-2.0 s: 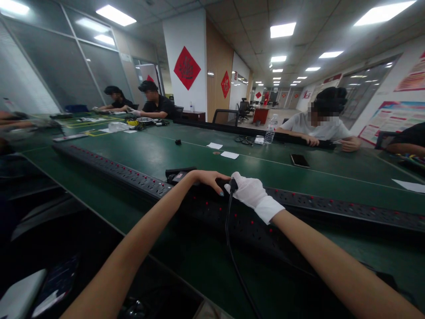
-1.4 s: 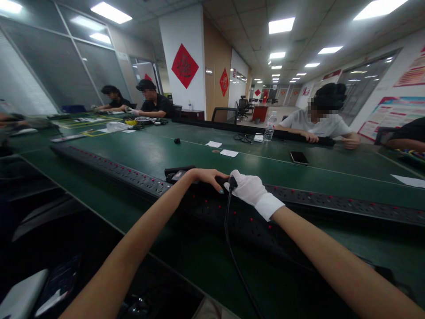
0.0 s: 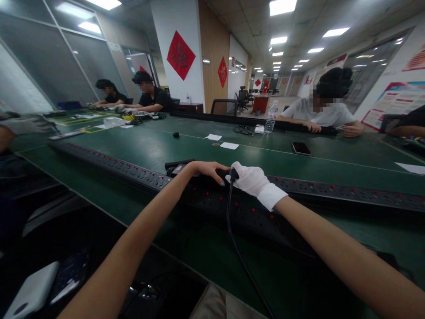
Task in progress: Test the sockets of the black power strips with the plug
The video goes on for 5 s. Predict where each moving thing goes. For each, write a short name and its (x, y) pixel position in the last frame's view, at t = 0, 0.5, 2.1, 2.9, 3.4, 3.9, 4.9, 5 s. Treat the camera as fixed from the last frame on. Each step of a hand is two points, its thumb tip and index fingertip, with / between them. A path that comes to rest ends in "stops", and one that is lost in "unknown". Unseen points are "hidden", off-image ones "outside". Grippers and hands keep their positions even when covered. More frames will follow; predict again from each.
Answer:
left hand: (222, 184)/(235, 171) (222, 184)/(235, 171) (227, 175)/(234, 170) (230, 174)/(236, 171) (230, 174)/(237, 171) (230, 172)/(236, 169) (233, 169)/(239, 171) unknown

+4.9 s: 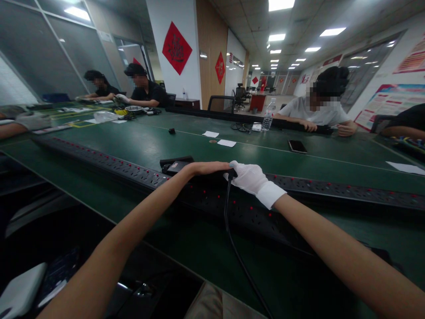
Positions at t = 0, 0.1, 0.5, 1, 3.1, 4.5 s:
black plug with cable: (232, 174) (232, 175) (231, 175) (231, 174) (225, 159) (213, 171)
black power strip: (292, 186) (291, 186) (291, 186) (290, 184) (279, 182) (269, 181)
right hand: (228, 175)/(231, 166) (228, 174)/(231, 167) (229, 174)/(232, 167) (228, 173)/(232, 164) (214, 158)/(219, 156) (209, 168)/(216, 166)

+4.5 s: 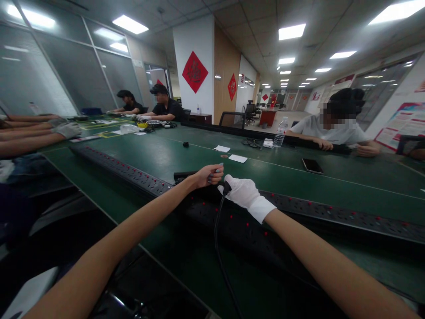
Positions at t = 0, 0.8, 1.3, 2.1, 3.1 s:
left hand: (223, 164)/(222, 171) (221, 163)/(212, 168) stops

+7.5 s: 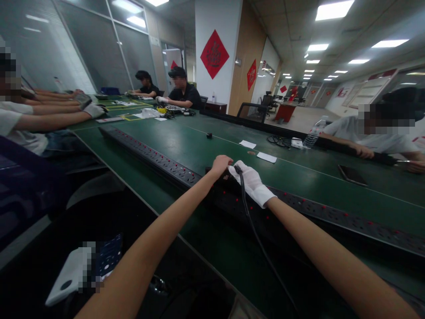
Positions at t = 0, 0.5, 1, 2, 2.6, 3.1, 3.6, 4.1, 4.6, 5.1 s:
black plug with cable: hidden hidden hidden outside (402, 309) (409, 313) (415, 316) outside outside outside
black power strip: (286, 200) (303, 207) (325, 216) (325, 216) (342, 223) (293, 196) (286, 184) stops
long black power strip: (216, 194) (216, 194) (216, 194) (207, 196) (243, 219) (233, 206) (238, 209) (239, 205) (258, 215) (280, 233)

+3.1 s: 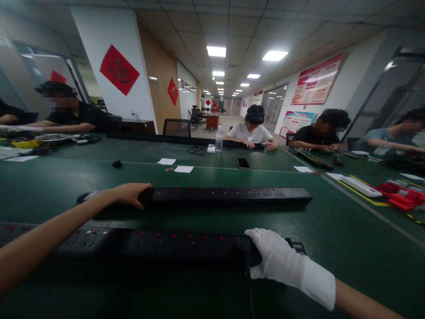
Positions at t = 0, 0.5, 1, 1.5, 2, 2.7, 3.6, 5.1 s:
black plug with cable: (244, 245) (245, 246) (278, 237) (275, 238) (275, 237) (278, 239) stops
black power strip: (203, 196) (178, 193) stops
long black power strip: (110, 244) (115, 244) (109, 241) (134, 241) (176, 239) (177, 236) stops
left hand: (146, 204)/(153, 191) (143, 217)/(154, 192) (185, 259)/(185, 228) (277, 261)/(270, 226) (269, 259)/(267, 234) (265, 283)/(265, 250) (266, 289)/(265, 253) (265, 288)/(265, 252)
right hand: (252, 274)/(245, 238) (253, 272)/(246, 243) (286, 258)/(275, 229) (271, 233)/(272, 233) (272, 238)/(271, 234) (276, 240)/(272, 226) stops

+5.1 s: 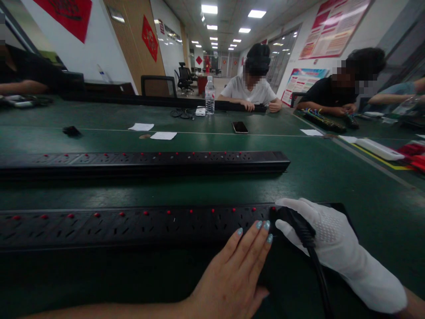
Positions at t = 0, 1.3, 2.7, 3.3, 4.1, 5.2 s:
right hand: (283, 223)/(280, 203) (280, 219)/(279, 205) (278, 217)/(279, 206) stops

